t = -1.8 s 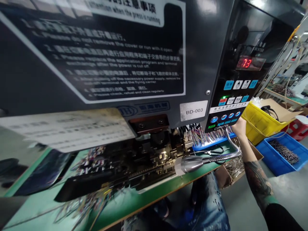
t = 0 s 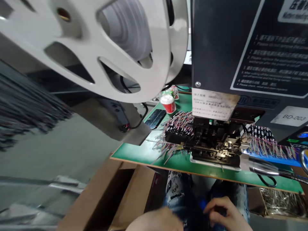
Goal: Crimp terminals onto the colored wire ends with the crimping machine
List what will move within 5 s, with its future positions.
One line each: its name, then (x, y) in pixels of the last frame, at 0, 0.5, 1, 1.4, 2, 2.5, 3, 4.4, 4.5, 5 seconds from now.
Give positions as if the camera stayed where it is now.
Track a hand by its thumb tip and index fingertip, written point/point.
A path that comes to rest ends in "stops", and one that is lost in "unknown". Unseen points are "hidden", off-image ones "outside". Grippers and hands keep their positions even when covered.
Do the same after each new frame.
black cable with colored wire ends: hidden hidden (178, 149) (186, 160) (188, 160) (198, 179) (218, 185) (221, 176) stops
left hand: outside (175, 147)/(175, 146) (176, 150)/(176, 153) (183, 170)/(182, 175) (181, 171)/(180, 179) (173, 163)/(174, 163) (218, 179)/(221, 183) (218, 173)/(215, 177) (217, 172)/(217, 168) (221, 179)/(214, 172)
right hand: (209, 214)/(203, 212) (210, 200)/(207, 196) (208, 199)/(206, 202) (194, 187)/(195, 192) (187, 166)/(185, 169) (200, 186)/(199, 188) (225, 191)/(222, 188) (222, 179)/(216, 167) (222, 180)/(216, 172) (223, 181)/(220, 177)

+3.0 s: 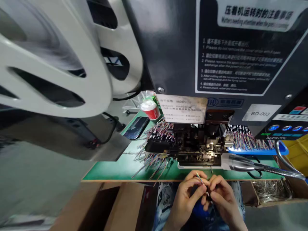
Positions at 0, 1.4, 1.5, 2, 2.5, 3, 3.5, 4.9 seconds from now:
black cable with colored wire ends: (206, 190) (210, 180) (209, 181) (209, 181) (209, 182) (210, 183) (205, 182) (202, 183)
left hand: (206, 184)/(210, 187) (205, 177)/(204, 182) (204, 177)/(205, 172) (209, 183)/(203, 176) (203, 171)/(200, 179) (206, 182)/(205, 182) (202, 179)/(203, 183) (202, 171)/(196, 177)
right hand: (213, 196)/(211, 192) (210, 183)/(204, 171) (211, 184)/(205, 176) (211, 186)/(209, 180) (210, 186)/(208, 182) (213, 188)/(204, 190) (204, 186)/(200, 180) (201, 187)/(203, 182)

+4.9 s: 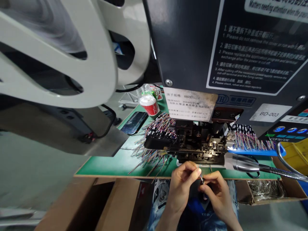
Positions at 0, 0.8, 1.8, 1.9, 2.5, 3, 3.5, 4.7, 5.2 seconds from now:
black cable with colored wire ends: (202, 181) (202, 187) (211, 177) (211, 177) (211, 182) (209, 181) (209, 173) (210, 170) (210, 173)
left hand: (202, 170)/(196, 175) (199, 185)/(199, 192) (211, 189)/(211, 182) (214, 192)/(213, 187) (211, 200)/(212, 196) (207, 197)/(209, 194) (211, 183)/(213, 173) (213, 175)/(214, 172) (212, 183)/(212, 180)
right hand: (200, 186)/(201, 181) (202, 192)/(200, 194) (211, 177)/(211, 174) (212, 176)/(212, 173) (212, 175)/(212, 172) (210, 175)/(209, 173) (208, 165)/(205, 165) (210, 161)/(206, 159) (209, 163)/(208, 163)

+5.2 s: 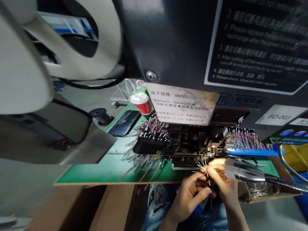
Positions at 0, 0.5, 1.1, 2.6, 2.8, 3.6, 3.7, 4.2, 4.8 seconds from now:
left hand: (211, 190)/(210, 185) (213, 182)/(213, 175) (208, 191)/(209, 186) (208, 187)/(209, 179) (205, 198)/(204, 192) (210, 180)/(211, 175) (210, 180)/(211, 175) (208, 182)/(209, 176) (209, 185)/(207, 179)
right hand: (208, 168)/(206, 168) (209, 163)/(205, 161) (207, 169)/(203, 169) (207, 166)/(204, 165) (206, 172)/(203, 174) (209, 163)/(206, 160) (208, 163)/(204, 162) (208, 163)/(204, 163) (208, 165)/(205, 165)

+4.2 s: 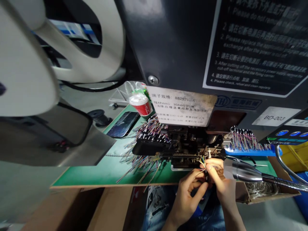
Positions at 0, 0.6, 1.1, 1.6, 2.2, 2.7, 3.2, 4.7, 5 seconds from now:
black cable with colored wire ends: (206, 175) (206, 176) (206, 174) (203, 184) (207, 175) (206, 175) (204, 182) (205, 176) (202, 187)
left hand: (207, 183)/(208, 176) (208, 186)/(206, 180) (208, 184)/(206, 177) (200, 201)/(200, 197) (208, 185)/(209, 178) (208, 184)/(208, 175) (201, 198)/(201, 195) (204, 185)/(204, 182) (200, 205)/(199, 203)
right hand: (207, 164)/(203, 163) (207, 165)/(204, 165) (206, 163)/(204, 163) (205, 173)/(204, 178) (208, 164)/(203, 163) (207, 163)/(204, 161) (205, 170)/(203, 173) (207, 164)/(203, 163) (204, 177)/(206, 182)

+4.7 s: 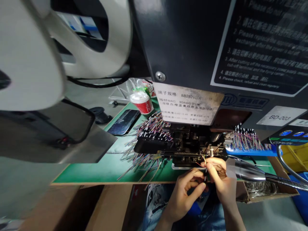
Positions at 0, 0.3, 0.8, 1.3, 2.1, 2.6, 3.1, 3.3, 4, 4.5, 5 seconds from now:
black cable with colored wire ends: (206, 175) (204, 185) (209, 174) (209, 173) (204, 180) (208, 174) (207, 174) (207, 173) (204, 174) stops
left hand: (205, 184)/(205, 181) (201, 203)/(200, 201) (208, 182)/(208, 182) (206, 182)/(209, 182) (201, 192)/(204, 191) (205, 182)/(208, 183) (204, 181)/(205, 184) (205, 182)/(207, 183) (202, 183)/(202, 184) (200, 181)/(202, 182) (200, 182)/(202, 181)
right hand: (208, 163)/(204, 162) (206, 176)/(207, 181) (210, 163)/(205, 160) (209, 162)/(204, 161) (207, 169)/(204, 172) (210, 163)/(206, 161) (209, 161)/(206, 159) (208, 162)/(205, 160) (208, 163)/(205, 162) (206, 162)/(204, 160) (206, 161)/(204, 160)

